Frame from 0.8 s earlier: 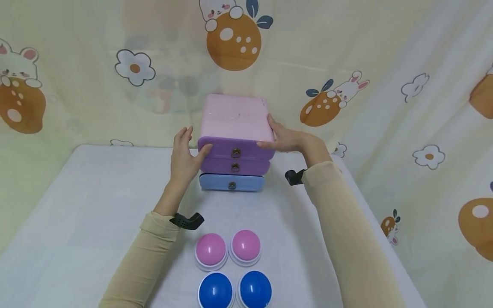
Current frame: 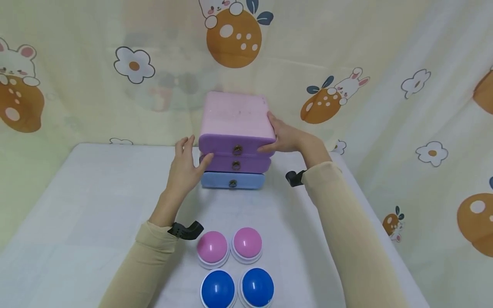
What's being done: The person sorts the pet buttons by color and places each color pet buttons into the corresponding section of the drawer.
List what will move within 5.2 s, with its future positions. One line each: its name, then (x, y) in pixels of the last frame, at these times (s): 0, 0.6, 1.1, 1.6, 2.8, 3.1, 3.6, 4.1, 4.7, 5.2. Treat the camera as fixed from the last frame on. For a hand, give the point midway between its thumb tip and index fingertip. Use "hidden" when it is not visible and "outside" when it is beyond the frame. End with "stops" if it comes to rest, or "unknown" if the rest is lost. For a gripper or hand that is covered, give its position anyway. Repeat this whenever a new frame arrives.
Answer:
left hand: (212, 146) (231, 172) (241, 172) (244, 169) (248, 172) (247, 171) (248, 175) (249, 178) (250, 185) (251, 189)

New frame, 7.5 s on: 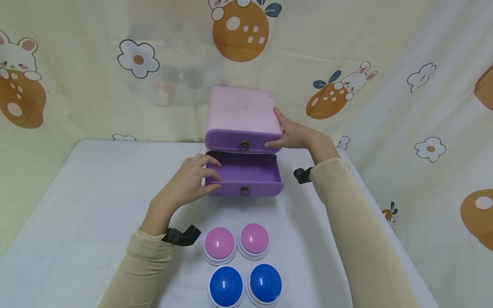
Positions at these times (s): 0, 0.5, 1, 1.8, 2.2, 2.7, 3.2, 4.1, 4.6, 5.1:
pink pet button: (220, 245) (220, 245) (220, 245) (224, 244) (221, 245) (220, 222) (224, 186) (226, 168) (231, 171) (231, 174)
left hand: (229, 184) (232, 179) (249, 243) (238, 249) (235, 247) (233, 227) (237, 192) (242, 166) (246, 169) (246, 172)

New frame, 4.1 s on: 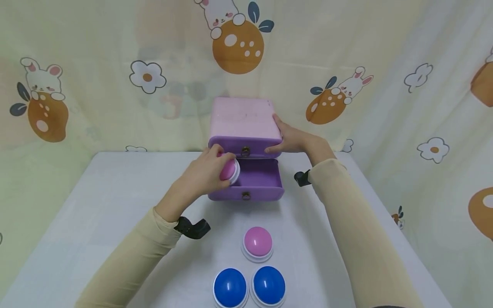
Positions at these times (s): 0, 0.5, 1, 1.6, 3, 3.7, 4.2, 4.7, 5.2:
left hand: (242, 169) (246, 173) (247, 176) (245, 176) (275, 186) (281, 247) (273, 249) (273, 253) (272, 256)

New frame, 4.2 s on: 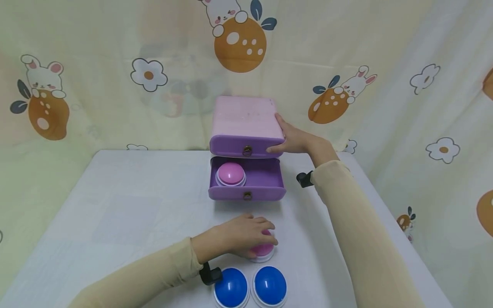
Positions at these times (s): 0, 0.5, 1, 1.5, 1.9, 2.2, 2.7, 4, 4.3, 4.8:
pink pet button: (261, 245) (262, 245) (262, 245) (262, 245) (262, 245) (261, 241) (262, 237) (270, 191) (268, 179) (268, 169)
left hand: (274, 249) (274, 253) (274, 256) (273, 256) (272, 255) (271, 250) (271, 246) (281, 201) (282, 188) (282, 180)

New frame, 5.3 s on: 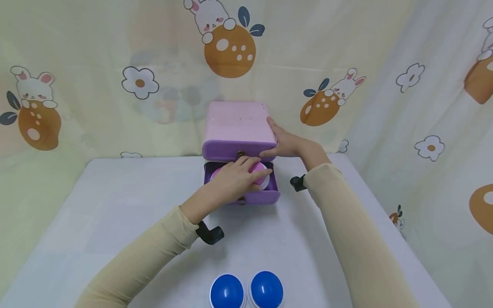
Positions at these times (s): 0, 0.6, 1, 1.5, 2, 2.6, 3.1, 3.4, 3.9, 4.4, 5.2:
pink pet button: (257, 175) (258, 180) (260, 180) (260, 181) (257, 180) (256, 179) (252, 181) (239, 176) stops
left hand: (275, 180) (274, 185) (275, 187) (273, 187) (272, 185) (271, 185) (271, 181) (256, 175) (223, 176) (218, 181) (214, 178)

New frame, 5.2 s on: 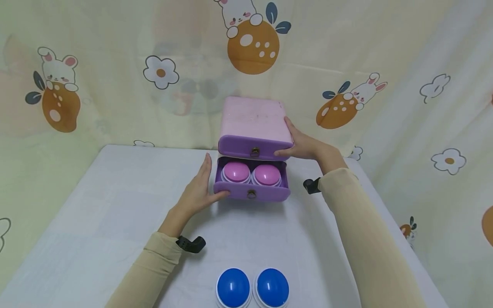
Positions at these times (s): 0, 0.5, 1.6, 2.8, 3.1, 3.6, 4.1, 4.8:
purple drawer: (252, 181) (251, 179) (252, 174) (251, 171) stops
left hand: (228, 173) (227, 170) (230, 167) (229, 164) stops

